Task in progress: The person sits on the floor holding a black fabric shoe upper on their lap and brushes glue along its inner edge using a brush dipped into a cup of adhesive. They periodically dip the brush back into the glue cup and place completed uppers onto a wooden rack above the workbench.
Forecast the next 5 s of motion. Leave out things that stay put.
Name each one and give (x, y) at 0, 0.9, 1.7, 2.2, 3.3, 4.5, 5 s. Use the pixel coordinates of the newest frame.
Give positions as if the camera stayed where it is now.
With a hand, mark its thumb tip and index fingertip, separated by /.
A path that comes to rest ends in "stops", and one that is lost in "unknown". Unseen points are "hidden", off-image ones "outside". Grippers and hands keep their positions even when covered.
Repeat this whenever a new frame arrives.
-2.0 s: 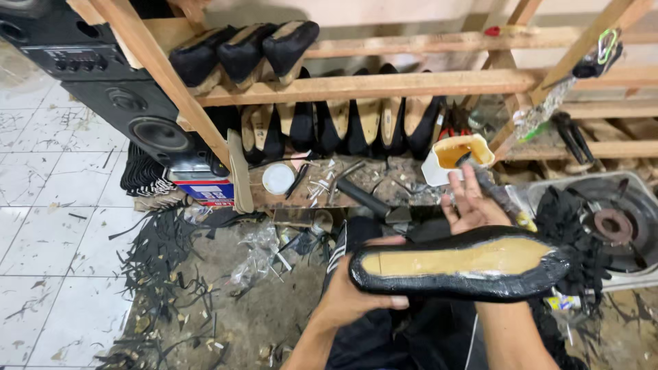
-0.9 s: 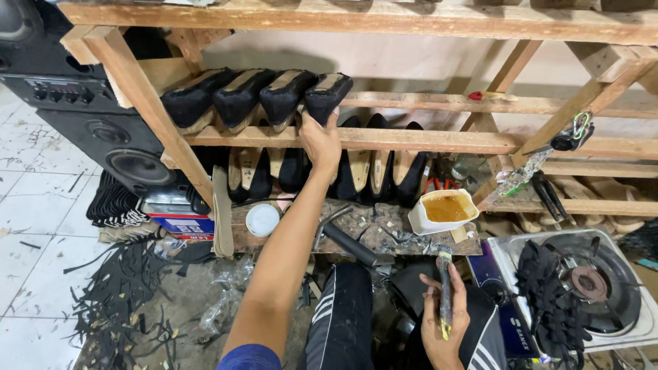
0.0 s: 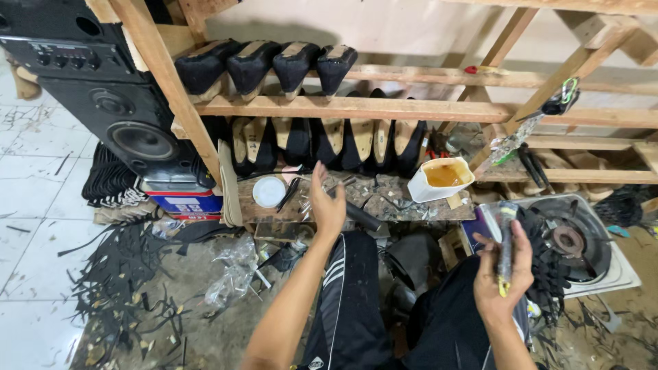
black fabric shoe upper on wooden last: (408, 142) (408, 142) (398, 139) (391, 150) (402, 265) (369, 270) (378, 261)
glue brush with yellow-tipped handle: (506, 248) (445, 236) (448, 236) (462, 234) (476, 273) (450, 171) (469, 170)
left hand: (340, 180)/(317, 159) (378, 168)/(368, 145) (394, 129)/(386, 123) (378, 157)/(372, 154) (376, 303)/(379, 251) (341, 262)/(375, 258) (353, 246)/(386, 244)
right hand: (492, 246)/(513, 224) (434, 233)/(452, 211) (436, 232)/(456, 212) (449, 231)/(470, 212) (395, 316)/(500, 248) (443, 182)/(452, 181) (457, 182)/(473, 185)

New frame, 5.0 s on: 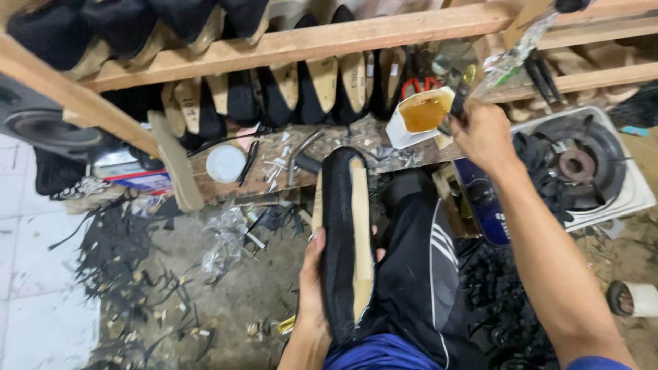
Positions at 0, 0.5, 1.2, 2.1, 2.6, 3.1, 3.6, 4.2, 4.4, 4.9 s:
black fabric shoe upper on wooden last: (344, 245) (369, 252) (362, 263) (363, 261) (360, 258) (356, 261) (353, 254) (338, 268) (335, 264) (355, 241)
glue brush with yellow-tipped handle: (458, 101) (482, 237) (474, 277) (477, 309) (474, 330) outside outside (432, 97) (438, 89) (507, 173)
left hand: (316, 231)/(357, 216) (332, 249)/(371, 239) (331, 263)/(368, 242) (326, 265)/(368, 251) (327, 257)/(359, 246) (319, 264)/(378, 254) (319, 259)/(371, 245) (304, 273)/(307, 216) (299, 272)/(302, 217) (326, 261)/(324, 195)
right hand: (444, 117)/(463, 119) (420, 218)/(431, 201) (417, 252)/(421, 239) (414, 270)/(426, 260) (412, 289)/(423, 279) (411, 328)/(412, 313) (404, 343)/(397, 329) (424, 111)/(438, 111) (426, 109)/(438, 107) (453, 191)/(450, 185)

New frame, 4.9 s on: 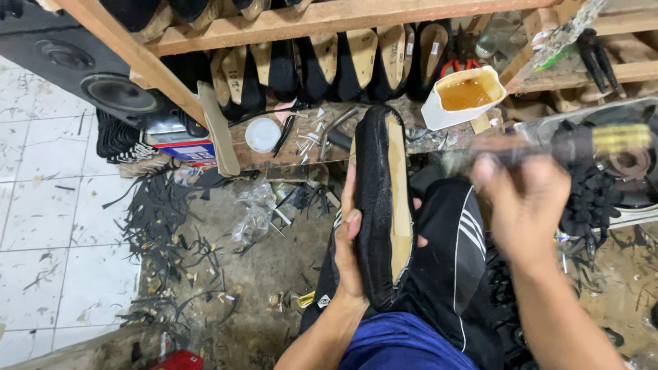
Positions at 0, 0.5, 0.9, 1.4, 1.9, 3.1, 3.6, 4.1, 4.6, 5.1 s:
black fabric shoe upper on wooden last: (381, 206) (389, 214) (388, 220) (387, 220) (386, 221) (399, 223) (398, 224) (395, 222) (401, 219) (381, 237)
glue brush with yellow-tipped handle: (545, 149) (506, 248) (517, 261) (508, 299) (502, 338) (473, 369) (469, 359) (459, 367) (494, 253) (570, 157)
left hand: (353, 217)/(355, 162) (361, 245)/(357, 169) (358, 261)/(357, 176) (364, 249)/(355, 172) (361, 239)/(355, 170) (366, 222)/(372, 172) (365, 218)/(376, 170) (366, 218)/(371, 172) (367, 231)/(377, 169) (345, 226)/(372, 198)
right hand: (485, 165)/(482, 160) (447, 239)/(451, 220) (447, 254)/(447, 235) (443, 275)/(444, 258) (434, 284)/(442, 273) (439, 328)/(430, 309) (430, 326)/(427, 313) (425, 333)/(428, 328) (437, 265)/(434, 247) (526, 167)/(523, 151)

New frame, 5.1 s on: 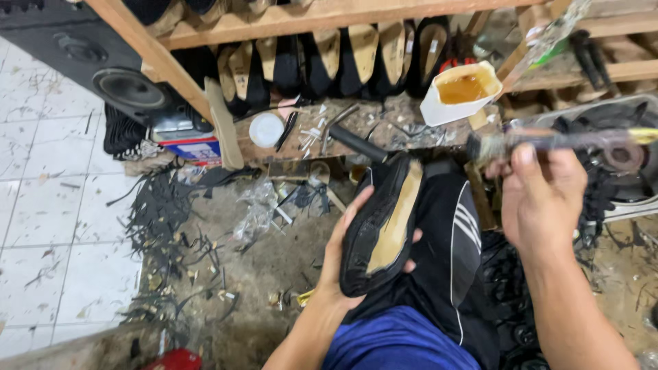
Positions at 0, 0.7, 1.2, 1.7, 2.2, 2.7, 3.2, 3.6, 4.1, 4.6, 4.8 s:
black fabric shoe upper on wooden last: (381, 224) (366, 217) (368, 213) (410, 189) (408, 191) (409, 194) (406, 193) (409, 196) stops
glue brush with yellow-tipped handle: (563, 141) (477, 75) (498, 76) (519, 223) (535, 229) (541, 211) (537, 260) (536, 287) (534, 275) (528, 315) (530, 299)
left hand: (346, 211)/(373, 187) (378, 249)/(345, 203) (393, 240)/(347, 190) (442, 228)/(386, 193) (436, 231)/(393, 199) (444, 233)/(396, 201) (432, 229)/(391, 193) (439, 235)/(393, 190) stops
right hand: (522, 151)/(519, 137) (467, 92)/(482, 94) (487, 90)/(499, 88) (455, 213)/(460, 199) (456, 226)/(460, 203) (462, 218)/(464, 203) (461, 250)/(465, 227) (462, 247)/(459, 231) (449, 239)/(461, 223) (455, 263)/(451, 241) (448, 256)/(456, 237)

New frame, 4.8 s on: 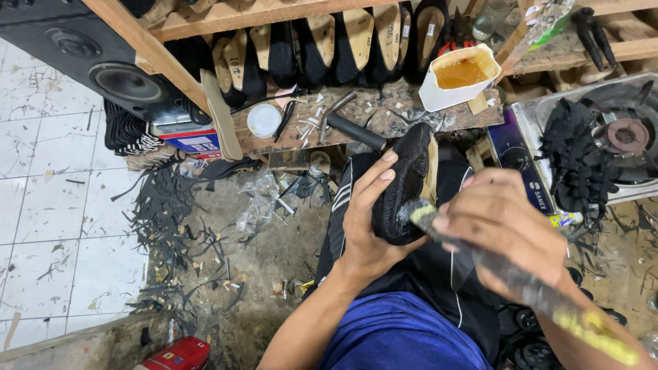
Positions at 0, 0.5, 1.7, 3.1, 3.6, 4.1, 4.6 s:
black fabric shoe upper on wooden last: (406, 185) (411, 191) (421, 211) (431, 244) stops
glue brush with yellow-tipped handle: (519, 281) (523, 285) (520, 289) (505, 280) (497, 284) (498, 283) (497, 293)
left hand: (437, 224)/(390, 174) (439, 231)/(394, 173) (438, 250)/(407, 174) (434, 274)/(419, 191) (429, 271)/(417, 185) (426, 271)/(421, 201) (425, 268)/(417, 191)
right hand: (440, 241)/(448, 222) (440, 245)/(448, 227) (444, 247)/(447, 222) (454, 239)/(447, 211) (449, 249)/(440, 222) (455, 246)/(445, 219) (451, 262)/(441, 236)

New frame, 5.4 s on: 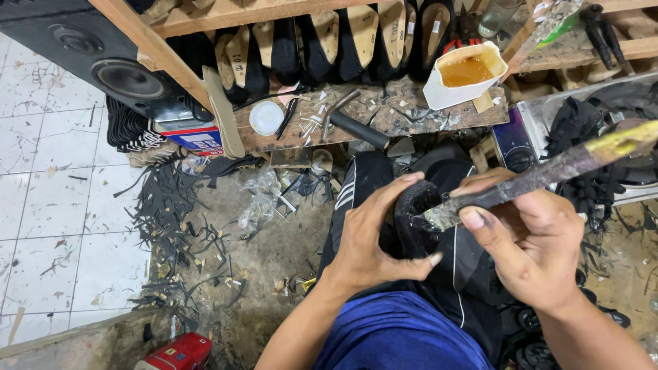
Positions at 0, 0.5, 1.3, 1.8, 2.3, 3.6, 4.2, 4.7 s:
black fabric shoe upper on wooden last: (419, 218) (403, 192) (398, 192) (399, 192) (402, 199) (387, 248) (383, 249) (356, 230)
glue brush with yellow-tipped handle: (540, 177) (518, 175) (509, 157) (523, 238) (528, 275) (456, 175) (436, 164) (534, 63)
left hand: (438, 257)/(413, 177) (425, 236)/(402, 178) (428, 232)/(394, 187) (430, 233)/(396, 185) (429, 242)/(396, 186) (353, 243)/(399, 195) (354, 243)/(401, 201) (303, 179)/(362, 168)
right hand: (469, 212)/(469, 194) (462, 217)/(458, 200) (461, 204)/(455, 190) (456, 233)/(457, 219) (451, 249)/(452, 241) (446, 197)/(417, 142) (435, 190)/(391, 149) (499, 67)/(493, 56)

